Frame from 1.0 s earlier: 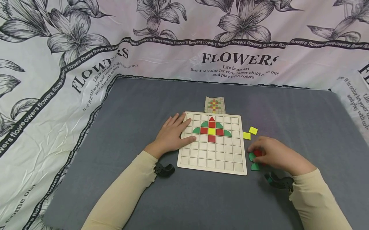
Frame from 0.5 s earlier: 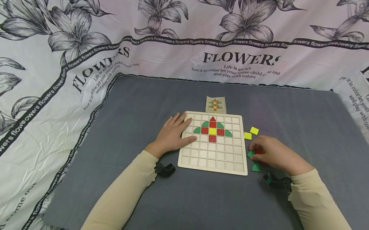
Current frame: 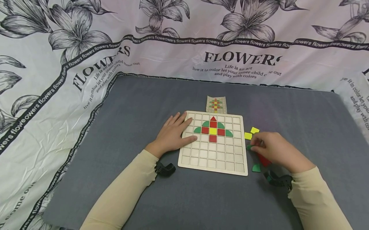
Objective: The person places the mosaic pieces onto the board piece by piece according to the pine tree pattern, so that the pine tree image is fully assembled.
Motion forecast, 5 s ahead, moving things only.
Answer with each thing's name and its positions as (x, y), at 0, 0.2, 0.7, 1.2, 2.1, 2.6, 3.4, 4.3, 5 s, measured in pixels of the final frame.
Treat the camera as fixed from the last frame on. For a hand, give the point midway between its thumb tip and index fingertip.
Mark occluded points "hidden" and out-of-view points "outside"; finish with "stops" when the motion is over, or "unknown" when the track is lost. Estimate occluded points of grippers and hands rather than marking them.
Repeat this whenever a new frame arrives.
green quarter-circle tile: (249, 148) (243, 142) (222, 135) (209, 136) (204, 139) stops
green quarter-circle tile: (257, 169) (257, 169) (257, 169) (257, 169) (257, 169) (257, 169) (257, 169) (256, 168) (251, 162)
right hand: (252, 149) (247, 144) (226, 136) (213, 135) (207, 138) (218, 140) (246, 150) (257, 167) (254, 162)

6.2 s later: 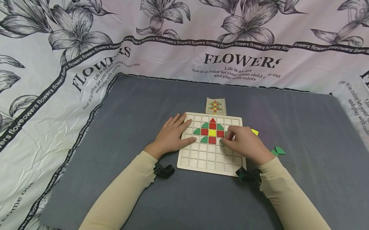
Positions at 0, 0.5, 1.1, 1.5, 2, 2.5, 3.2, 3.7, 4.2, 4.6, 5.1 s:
right hand: (228, 142) (226, 141) (222, 143) (227, 143) (242, 142) (256, 150) (259, 156) (254, 147) (248, 140) (251, 143) (246, 144)

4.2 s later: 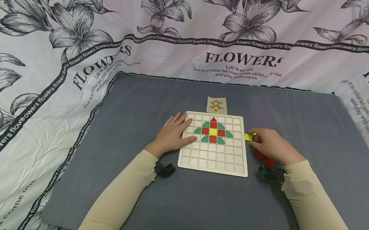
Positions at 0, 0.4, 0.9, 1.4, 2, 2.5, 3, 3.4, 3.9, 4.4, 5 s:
yellow square tile: (248, 137) (250, 140) (246, 142) (229, 146) (217, 148) (213, 147) stops
right hand: (249, 139) (252, 143) (247, 144) (232, 148) (220, 150) (216, 148) (218, 148) (228, 148) (245, 149) (258, 154) (257, 154)

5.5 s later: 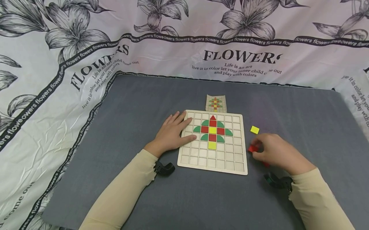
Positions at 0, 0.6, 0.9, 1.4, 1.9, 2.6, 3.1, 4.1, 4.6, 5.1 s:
red square tile: (253, 149) (229, 144) (218, 144) (207, 143) (204, 145) stops
right hand: (254, 151) (230, 146) (221, 145) (211, 145) (207, 146) (210, 145) (225, 146) (258, 155) (265, 161) (262, 163)

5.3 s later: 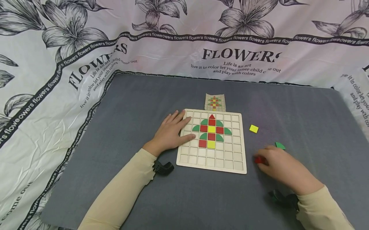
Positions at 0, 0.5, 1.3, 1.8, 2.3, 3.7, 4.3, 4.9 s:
red square tile: (258, 160) (249, 151) (225, 146) (221, 146) stops
right hand: (258, 162) (248, 153) (226, 149) (223, 149) (221, 148) (263, 142) (280, 144) (276, 145)

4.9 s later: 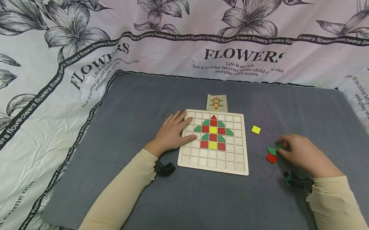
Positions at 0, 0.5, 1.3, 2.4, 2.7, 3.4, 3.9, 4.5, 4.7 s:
green quarter-circle tile: (279, 146) (278, 146) (251, 148) (230, 147) stops
right hand: (278, 146) (276, 146) (250, 149) (230, 149) (230, 150) (257, 143) (271, 149) (269, 150) (266, 151)

